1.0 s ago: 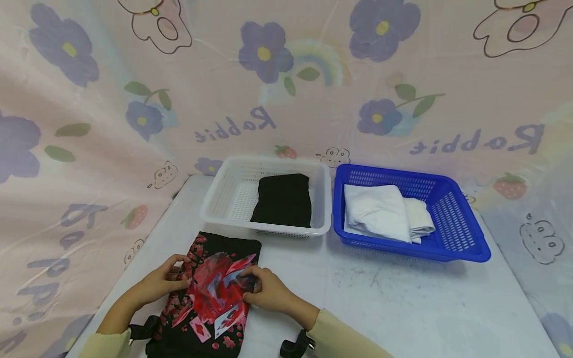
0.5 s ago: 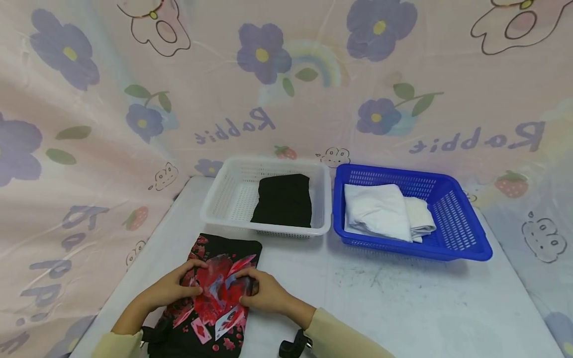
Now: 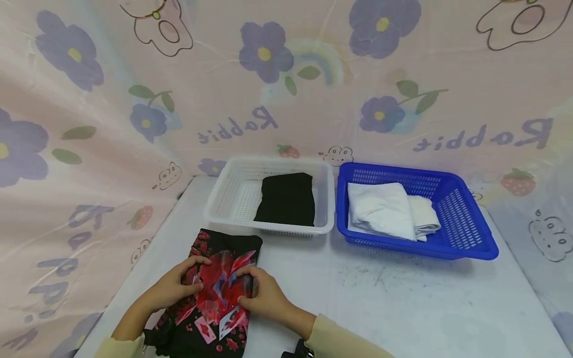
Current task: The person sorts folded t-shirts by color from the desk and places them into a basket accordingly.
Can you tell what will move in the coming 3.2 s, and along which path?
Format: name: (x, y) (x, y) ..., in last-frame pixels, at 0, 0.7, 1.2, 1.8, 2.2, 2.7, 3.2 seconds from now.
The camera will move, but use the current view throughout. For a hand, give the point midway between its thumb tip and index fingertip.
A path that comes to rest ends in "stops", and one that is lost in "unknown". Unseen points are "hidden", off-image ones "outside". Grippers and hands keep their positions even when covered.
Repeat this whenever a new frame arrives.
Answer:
folded black t-shirt with red print: (215, 294) (228, 268) (253, 221) (276, 170) (277, 174) (278, 187) (279, 191)
left hand: (208, 276) (213, 254) (235, 210) (263, 153) (267, 156) (267, 172) (266, 181)
right hand: (238, 290) (257, 263) (283, 212) (302, 159) (299, 161) (298, 178) (300, 186)

